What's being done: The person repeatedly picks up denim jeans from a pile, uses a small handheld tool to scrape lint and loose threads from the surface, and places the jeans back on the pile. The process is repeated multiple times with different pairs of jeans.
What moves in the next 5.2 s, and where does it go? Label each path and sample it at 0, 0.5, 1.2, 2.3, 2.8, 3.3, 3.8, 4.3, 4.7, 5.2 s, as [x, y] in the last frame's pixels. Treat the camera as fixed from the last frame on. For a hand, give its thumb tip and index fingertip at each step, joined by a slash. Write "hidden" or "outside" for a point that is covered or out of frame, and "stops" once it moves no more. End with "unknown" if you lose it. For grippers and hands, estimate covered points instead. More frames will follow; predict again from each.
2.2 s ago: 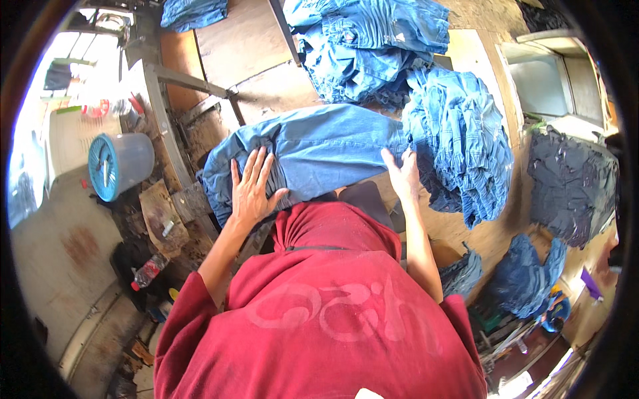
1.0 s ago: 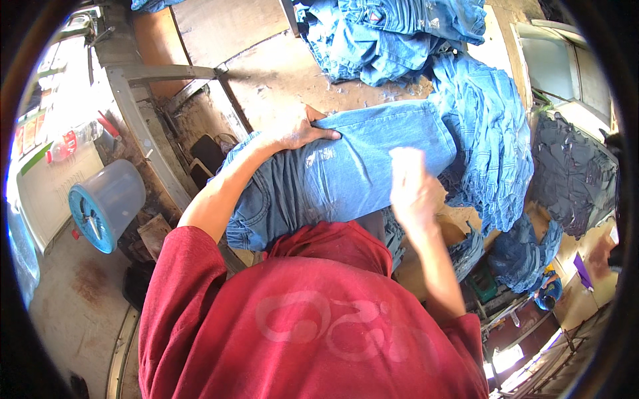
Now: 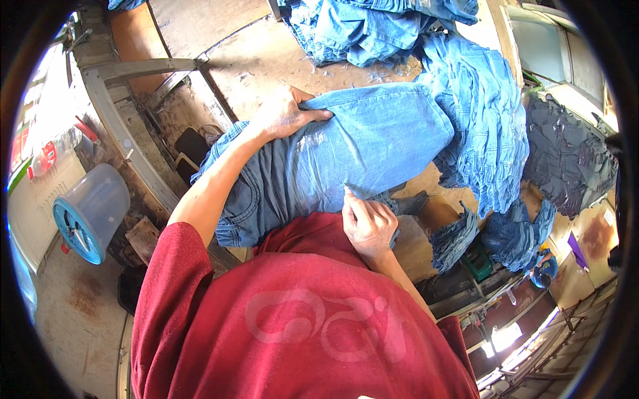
small handheld scraper blade: [348, 191] [337, 148] [337, 144] [342, 156] [342, 145] [345, 146] [347, 151] [349, 153] [350, 156] [381, 170]
right hand: [349, 197]/[346, 187] [339, 157]/[337, 153] [338, 153]/[337, 148] [343, 167]/[341, 162] [343, 155]/[341, 150] [346, 156]/[345, 155] [350, 163]/[349, 159] [350, 162]/[350, 161] [351, 163]/[350, 162] [372, 161]/[379, 148]

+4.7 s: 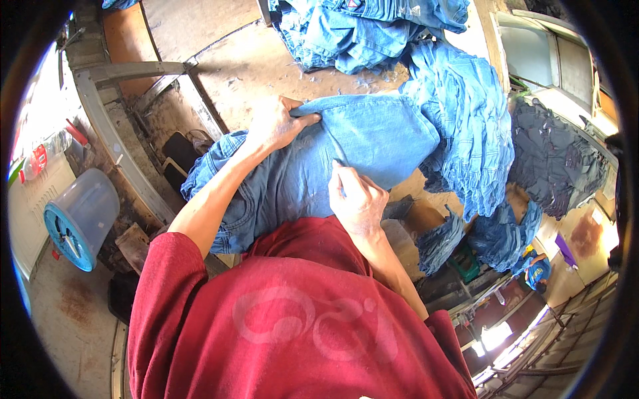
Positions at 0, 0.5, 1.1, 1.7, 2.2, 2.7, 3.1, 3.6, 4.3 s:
blue denim jeans: [310, 165] [310, 165] [311, 150] [315, 152] [311, 157] [315, 168] [314, 170] stops
small handheld scraper blade: [337, 164] [367, 177] [339, 167] [328, 164] [338, 163] [351, 187] [352, 190] stops
left hand: [318, 121]/[302, 111] [320, 120]/[302, 110] [290, 176]/[290, 173] [295, 188]/[291, 186] [325, 200]/[313, 173] [326, 192]/[324, 192] [327, 194]/[327, 196] [320, 200]/[322, 203] [330, 199]/[329, 201]
right hand: [338, 170]/[337, 169] [359, 168]/[366, 156] [338, 160]/[347, 160] [312, 172]/[310, 172] [324, 175]/[320, 165] [338, 194]/[341, 189] [336, 195]/[335, 193] [341, 198]/[339, 191] [339, 197]/[336, 198]

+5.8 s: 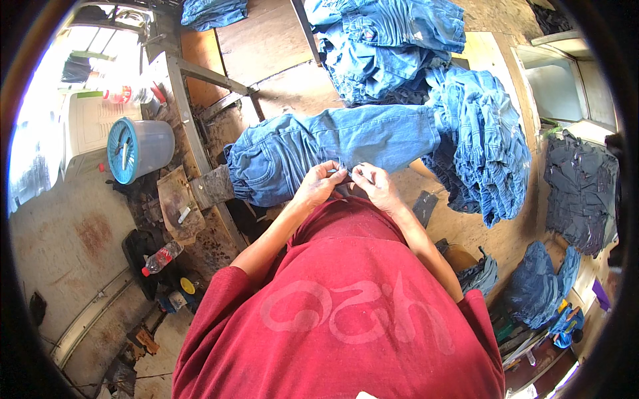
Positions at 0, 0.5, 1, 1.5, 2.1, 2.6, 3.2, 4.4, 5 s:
right hand: [353, 174]/[351, 177] [360, 163]/[368, 176] [360, 160]/[360, 165] [361, 160]/[363, 168] [362, 164]/[364, 171] [355, 174]/[360, 178] stops

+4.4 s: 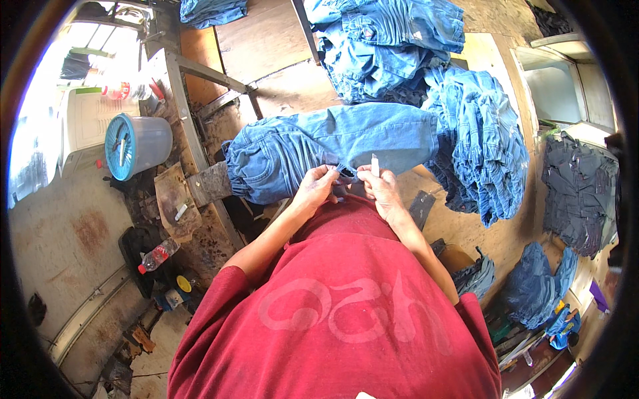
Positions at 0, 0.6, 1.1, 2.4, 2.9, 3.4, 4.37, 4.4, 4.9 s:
small handheld scraper blade: [374, 166] [374, 171] [371, 176] [369, 161] [368, 150] [354, 153] [346, 160] [347, 160] [385, 164]
left hand: [338, 168]/[342, 176] [340, 170]/[341, 173] [344, 172]/[345, 170] [326, 179]/[335, 144] [321, 176]/[337, 146] [322, 177]/[340, 149] [321, 179]/[341, 150] [321, 179]/[343, 150] [346, 162]/[341, 167]
right hand: [360, 174]/[357, 175] [357, 175]/[355, 176] [356, 179]/[356, 175] [369, 166]/[374, 162] [365, 150]/[374, 157] [352, 152]/[361, 159] [340, 179]/[340, 166] [341, 179]/[341, 167] [385, 173]/[388, 168]

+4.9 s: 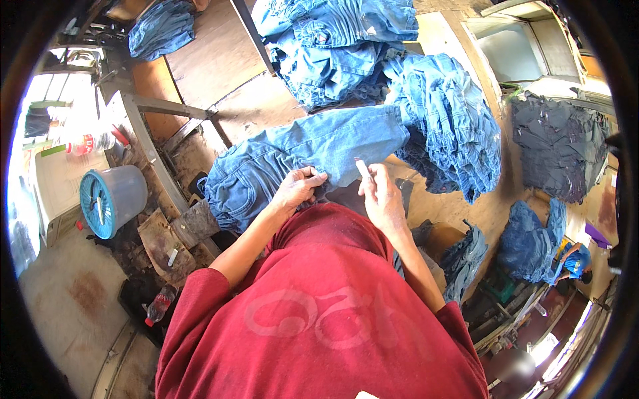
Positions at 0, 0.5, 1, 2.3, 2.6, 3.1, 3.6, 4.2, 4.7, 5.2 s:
blue denim jeans: [302, 157] [299, 161] [295, 162] [297, 161] [296, 166] [306, 151] [359, 104] [313, 140] [311, 166] [308, 162]
small handheld scraper blade: [363, 170] hidden hidden hidden [401, 152] hidden hidden [338, 200] [393, 182] [408, 163]
left hand: [325, 175]/[320, 180] [310, 190]/[298, 143] [222, 182]/[191, 181] [219, 183]/[207, 184] [227, 219]/[225, 212] [242, 158]/[236, 162] [374, 153]/[371, 153] [236, 154]/[253, 135] [271, 228]/[267, 215] [229, 198]/[206, 186]
right hand: [366, 178]/[368, 172] [381, 131]/[391, 134] [377, 92]/[383, 82] [381, 160]/[389, 168] [389, 142]/[397, 164] [417, 115]/[411, 125] [418, 44]/[421, 59] [340, 195]/[345, 192] [373, 173]/[384, 185] [392, 148]/[409, 146]

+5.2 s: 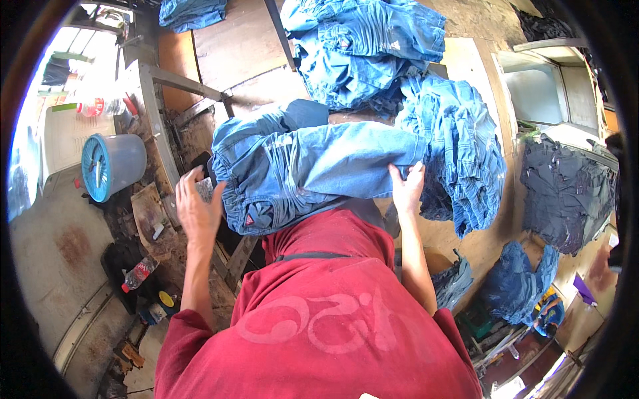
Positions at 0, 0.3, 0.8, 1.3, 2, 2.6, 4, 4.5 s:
blue denim jeans: [305, 165] [298, 167] [304, 163] [264, 170] [291, 163] [304, 165] stops
small handheld scraper blade: [403, 185] [413, 178] [401, 184] [388, 192] hidden hidden [335, 174] [327, 146]
left hand: [220, 186]/[200, 171] [296, 222]/[283, 188] [281, 210]/[283, 181] [249, 225]/[235, 193] [332, 107]/[315, 112] [338, 103]/[317, 119] [341, 97]/[340, 89] [340, 97]/[338, 89]
right hand: [391, 167]/[409, 168] [400, 170]/[410, 174] [410, 150]/[419, 148] [374, 183]/[387, 188] [389, 152]/[403, 154] [371, 153]/[392, 150] [339, 182]/[336, 172] [331, 157]/[328, 148]

